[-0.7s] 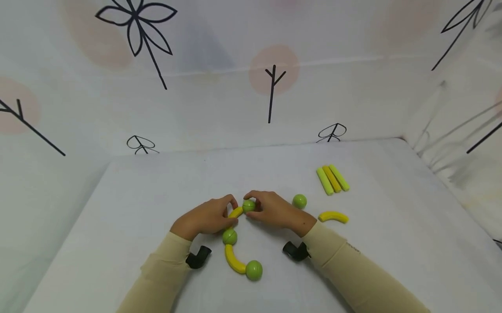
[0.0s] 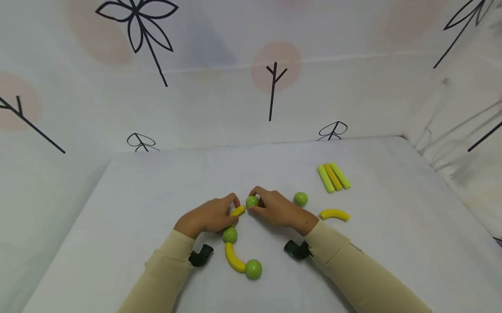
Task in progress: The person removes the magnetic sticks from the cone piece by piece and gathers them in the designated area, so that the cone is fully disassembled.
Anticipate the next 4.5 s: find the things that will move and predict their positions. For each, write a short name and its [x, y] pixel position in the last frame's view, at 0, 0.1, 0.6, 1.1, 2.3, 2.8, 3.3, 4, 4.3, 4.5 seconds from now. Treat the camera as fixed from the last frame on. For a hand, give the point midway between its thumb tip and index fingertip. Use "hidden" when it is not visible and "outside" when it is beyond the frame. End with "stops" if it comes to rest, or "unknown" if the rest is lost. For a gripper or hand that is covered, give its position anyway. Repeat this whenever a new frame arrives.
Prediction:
green magnetic ball: [253, 203] [253, 203] [277, 183] [295, 179] hidden [295, 181] stops
curved yellow magnetic stick: [236, 213] [237, 212] [236, 212] [236, 212] [240, 208] [238, 211] [245, 209] [264, 195] [307, 185] [326, 194]
green magnetic ball: [230, 235] [230, 235] [230, 235] [230, 235] [233, 229] [234, 226] [236, 223] stops
curved yellow magnetic stick: [233, 259] [233, 259] [233, 259] [233, 259] [234, 253] [235, 253] [229, 246] stops
green magnetic ball: [253, 269] [253, 269] [253, 269] [253, 269] [254, 264] [253, 264] [242, 264] stops
left hand: [245, 216] [244, 216] [244, 216] [245, 216] [247, 211] [241, 234] [245, 229] [249, 226] stops
right hand: [256, 207] [256, 206] [280, 188] [301, 180] [281, 190] [249, 209] [253, 212] [272, 198] [313, 191] [331, 198]

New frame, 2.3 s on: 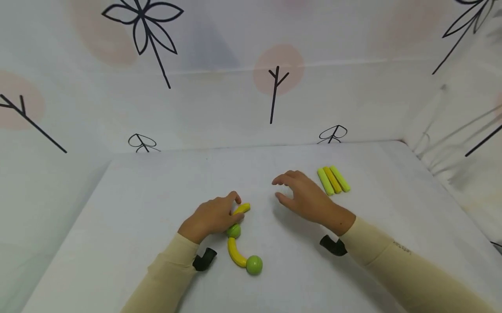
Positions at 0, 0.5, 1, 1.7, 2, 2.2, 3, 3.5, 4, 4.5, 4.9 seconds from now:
curved yellow magnetic stick: [241, 210] [239, 213] [246, 210] [265, 197] [308, 187] [327, 197] [329, 202] stops
green magnetic ball: [234, 230] [235, 227] [237, 224] [239, 223] [239, 223] [239, 223] [239, 223] [243, 218] [245, 220] [248, 219] [255, 219]
curved yellow magnetic stick: [235, 254] [235, 254] [230, 247] [231, 246] [231, 246] [231, 246] [231, 246] [236, 242] [237, 242] [236, 242] [240, 231]
green magnetic ball: [254, 265] [254, 265] [242, 265] [241, 264] [241, 264] [241, 264] [241, 264] [247, 259] [247, 259] [245, 260] [238, 253]
left hand: [248, 213] [242, 236] [246, 230] [250, 227] [249, 228] [249, 228] [249, 228] [255, 223] [248, 224] [247, 230] [250, 230]
right hand: [281, 192] [250, 210] [253, 213] [273, 200] [313, 193] [331, 200] [336, 204] [296, 217] [263, 222] [252, 222] [259, 222]

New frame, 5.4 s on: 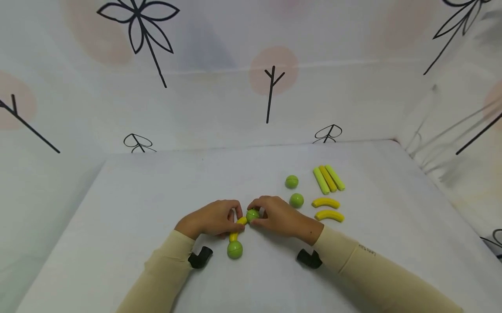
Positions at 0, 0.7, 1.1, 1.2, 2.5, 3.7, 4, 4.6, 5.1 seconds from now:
green magnetic ball: [253, 216] [262, 195] [277, 187] stops
curved yellow magnetic stick: [237, 228] [236, 227] [236, 227] [237, 227] [248, 224] [265, 222] [268, 222] [289, 218] [324, 223]
green magnetic ball: [235, 250] [234, 248] [234, 248] [234, 249] [243, 244] [252, 233] [252, 233] [251, 222] [258, 198]
left hand: [248, 227] [247, 225] [247, 226] [247, 226] [260, 222] [265, 235] [265, 236] [264, 225] [270, 201]
right hand: [256, 219] [267, 197] [281, 190] [282, 190] [277, 208] [282, 224] [277, 227] [300, 224] [333, 229]

